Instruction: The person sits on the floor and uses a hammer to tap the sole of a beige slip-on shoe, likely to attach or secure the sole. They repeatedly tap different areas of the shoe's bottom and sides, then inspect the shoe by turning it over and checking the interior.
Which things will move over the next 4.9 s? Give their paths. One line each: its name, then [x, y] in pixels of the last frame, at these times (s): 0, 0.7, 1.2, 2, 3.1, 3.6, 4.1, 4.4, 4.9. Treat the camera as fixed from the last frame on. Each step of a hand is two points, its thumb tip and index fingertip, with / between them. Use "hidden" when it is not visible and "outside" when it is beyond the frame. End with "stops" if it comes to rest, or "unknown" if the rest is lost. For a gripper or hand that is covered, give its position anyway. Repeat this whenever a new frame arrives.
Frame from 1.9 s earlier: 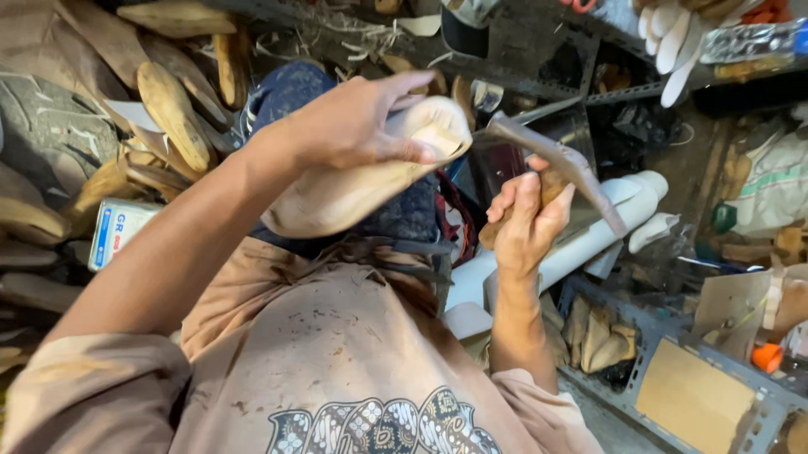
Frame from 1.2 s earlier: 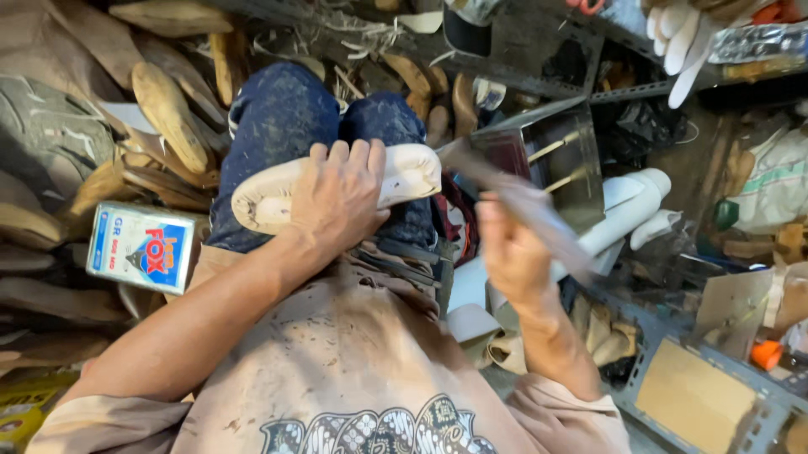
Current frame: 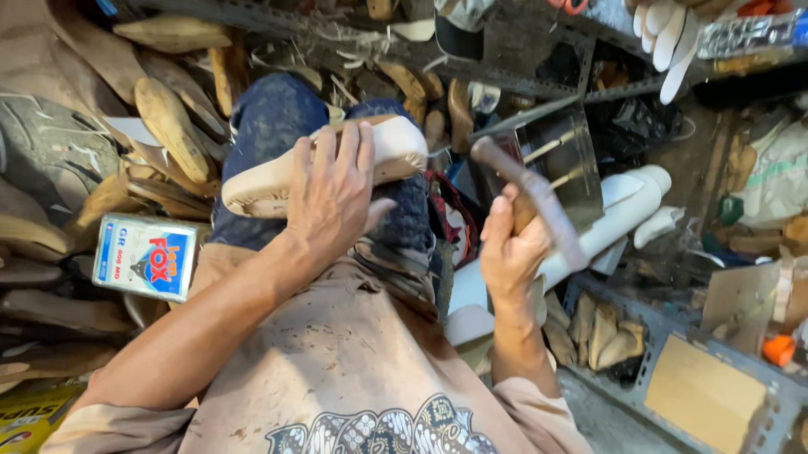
beige slip-on shoe on a wooden last: [326, 168] [340, 182] [344, 184] [359, 198] [340, 198] [338, 183] [362, 175] [388, 169] [430, 228]
cobbler's hammer with wooden handle: [530, 197] [490, 171] [512, 177] [528, 197] [345, 215] [516, 161] [530, 165] [592, 125] [605, 95]
left hand: [386, 214]/[364, 138] [413, 198]/[382, 138] [427, 200]/[383, 125] [410, 229]/[387, 177] [353, 229]/[341, 154] [428, 212]/[399, 135] [433, 202]/[412, 136] [441, 208]/[421, 138] [432, 285]/[432, 210]
right hand: [504, 202]/[487, 222] [457, 209]/[459, 201] [479, 215]/[473, 208] [479, 230]/[476, 212] [409, 216]/[414, 213] [504, 194]/[501, 201] [476, 223]/[482, 211] [499, 176]/[491, 204] unknown

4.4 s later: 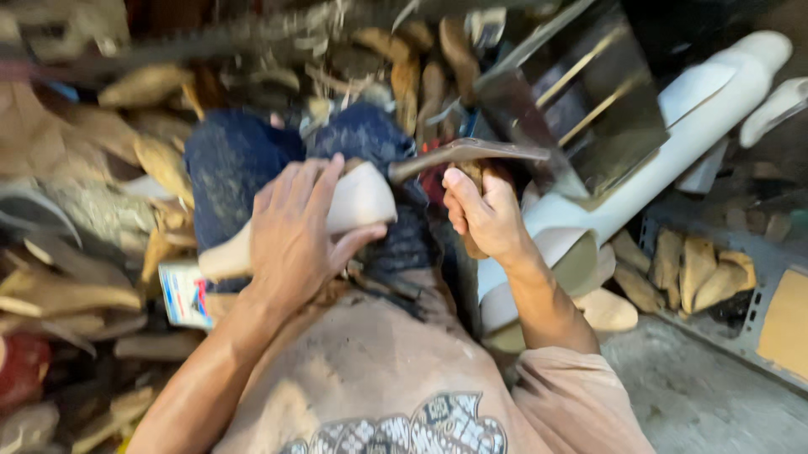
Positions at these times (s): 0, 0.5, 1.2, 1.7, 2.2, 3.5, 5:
beige slip-on shoe on a wooden last: [309, 214] [326, 306] [263, 335] [213, 242] [227, 230] [271, 320] [268, 231]
cobbler's hammer with wooden handle: [467, 158] [404, 167] [148, 205] [148, 205] [148, 205] [148, 205] hidden
dark metal pincers: [385, 290] [386, 292] [387, 294] [376, 316] [296, 218] [398, 173] [397, 309]
left hand: [386, 237]/[341, 165] [348, 362]/[318, 290] [297, 373]/[264, 324] [165, 231]/[132, 210] [134, 212]/[135, 182] [323, 374]/[255, 305] [336, 258]/[276, 176]

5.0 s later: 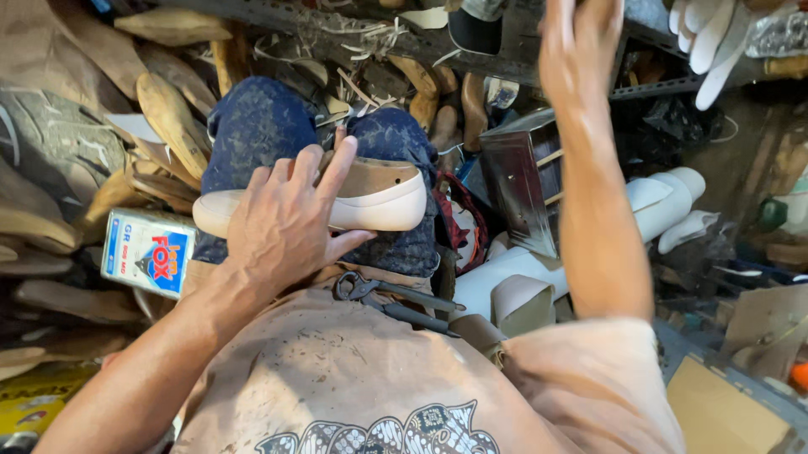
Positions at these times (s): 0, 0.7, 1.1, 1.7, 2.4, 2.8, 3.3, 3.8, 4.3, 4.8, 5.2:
beige slip-on shoe on a wooden last: [322, 198] [317, 213] [317, 217] [345, 206] [339, 266] [342, 260] [338, 263] [304, 265] [285, 257] [256, 216] [290, 198]
cobbler's hammer with wooden handle: hidden [476, 143] [454, 156] [500, 85] outside stops
dark metal pincers: [391, 300] [391, 300] [391, 300] [391, 300] [391, 300] [391, 300] [391, 300] [391, 300] [391, 300] [391, 300] [440, 300]
left hand: [373, 242]/[352, 148] [372, 249]/[359, 162] [372, 254]/[361, 164] [389, 255]/[415, 166] [343, 317]/[209, 313] [334, 298]/[302, 356] [350, 332]/[243, 327] [310, 355]/[315, 281] [290, 339]/[255, 265] [270, 257]/[186, 161] [265, 174]/[221, 126]

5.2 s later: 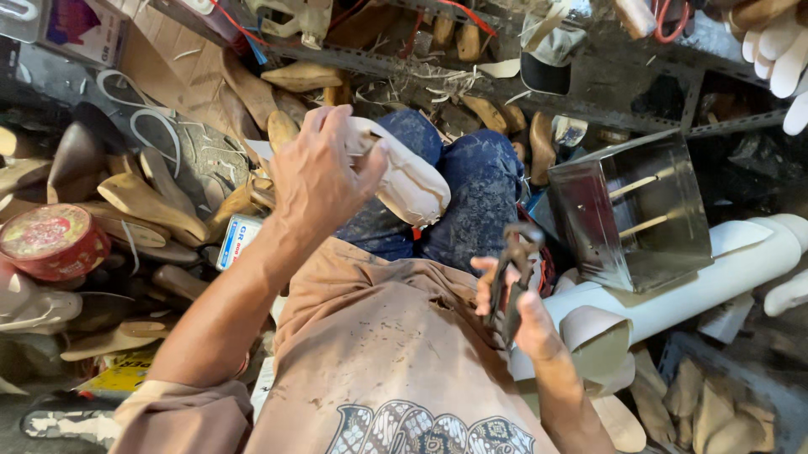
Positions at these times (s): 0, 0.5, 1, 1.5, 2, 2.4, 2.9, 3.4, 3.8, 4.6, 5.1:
beige slip-on shoe on a wooden last: [394, 174] [389, 173] [388, 176] [386, 196] [393, 192] [383, 187] [375, 184] [374, 182] [385, 183] [390, 179] [391, 178]
dark metal pincers: [511, 280] [388, 125] [454, 207] [439, 245] [445, 253] [423, 242] [407, 241] [403, 240] [408, 237] [408, 247] [410, 237]
left hand: [379, 153]/[354, 115] [362, 165]/[356, 132] [356, 155]/[369, 120] [331, 146]/[361, 154] [354, 155]/[371, 172] [340, 134]/[357, 159] [325, 129]/[347, 165] [369, 206]/[363, 180] [370, 212]/[376, 183] [371, 211]/[378, 190] [364, 205]/[362, 183]
right hand: [522, 287]/[480, 270] [374, 150]/[387, 131] [451, 238]/[438, 230] [444, 275]/[410, 266] [454, 291]/[448, 307] [432, 276]/[421, 275] [418, 268]/[415, 254] [413, 265]/[416, 257] [420, 264]/[411, 244] [422, 274]/[419, 253] [419, 257]/[423, 239]

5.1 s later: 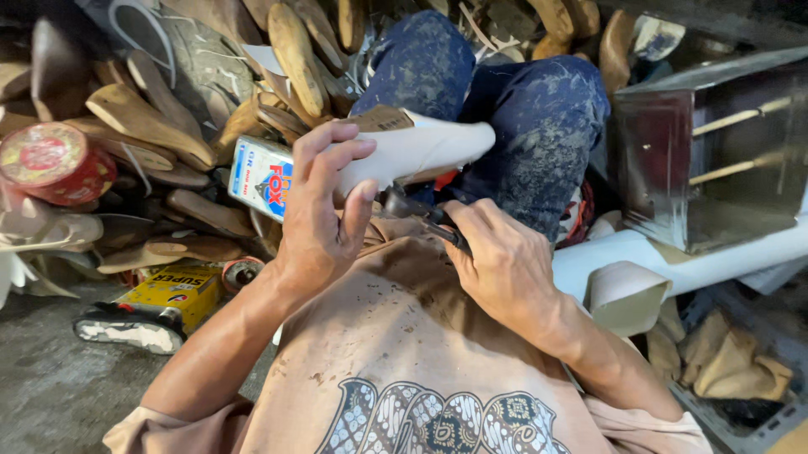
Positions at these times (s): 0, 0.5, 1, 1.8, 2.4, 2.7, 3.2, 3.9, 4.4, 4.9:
beige slip-on shoe on a wooden last: [409, 149] [407, 148] [408, 147] [433, 156] [482, 134] [483, 141] [458, 146] [433, 161] [423, 162] [441, 194]
cobbler's hammer with wooden handle: hidden hidden hidden outside outside [505, 171] [447, 176] [489, 127] [404, 38] outside
dark metal pincers: [429, 219] [426, 216] [425, 220] [486, 253] stops
left hand: [369, 190]/[369, 152] [370, 185]/[369, 145] [383, 194]/[377, 156] [379, 173]/[366, 133] [424, 126]/[444, 95] [382, 138]/[444, 110] [371, 133]/[420, 116] [353, 130]/[417, 120] [341, 135]/[408, 120] [419, 247]/[409, 159]
right hand: [439, 242]/[446, 217] [437, 251]/[423, 232] [443, 242]/[441, 222] [562, 211]/[564, 194] outside [525, 191]/[524, 182] [471, 189]/[478, 176] [532, 153]/[513, 184] [493, 92]/[523, 132] outside

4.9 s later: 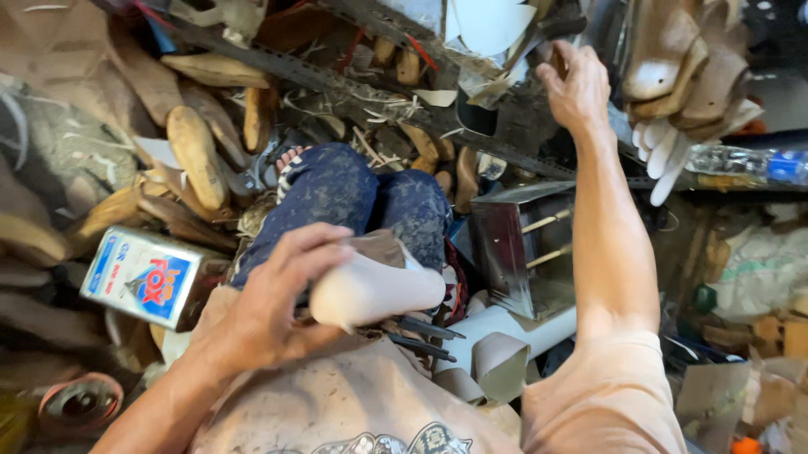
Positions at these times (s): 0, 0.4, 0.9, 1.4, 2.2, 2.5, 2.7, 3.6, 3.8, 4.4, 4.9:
beige slip-on shoe on a wooden last: [374, 282] [410, 308] [410, 344] [361, 261] [367, 265] [369, 261] [402, 277] [398, 288] [406, 288] [372, 264] [370, 265]
cobbler's hammer with wooden handle: [559, 53] [602, 144] [602, 144] [602, 144] [602, 144] [602, 144] [602, 144] [602, 144] [602, 144] hidden hidden
dark metal pincers: [410, 334] [410, 334] [446, 356] [436, 358] [414, 305] [428, 297] [459, 321] [446, 332] [449, 327] [413, 315] [422, 304]
left hand: [356, 328]/[349, 257] [411, 364]/[418, 292] [401, 395]/[377, 350] [352, 270]/[348, 213] [345, 295]/[365, 238] [362, 297]/[379, 236] [400, 315]/[417, 264] [393, 327]/[413, 269] [402, 327]/[421, 272] [380, 288]/[391, 251] [373, 295]/[384, 250]
right hand: [542, 72]/[554, 52] [444, 296]/[442, 290] [451, 344]/[435, 333] [406, 347]/[392, 338] [418, 312]/[411, 311] [443, 310]/[433, 292] [504, 331]/[482, 302] [462, 340]/[442, 293] [485, 347]/[466, 303] [428, 328]/[424, 295] [448, 308]/[435, 282]

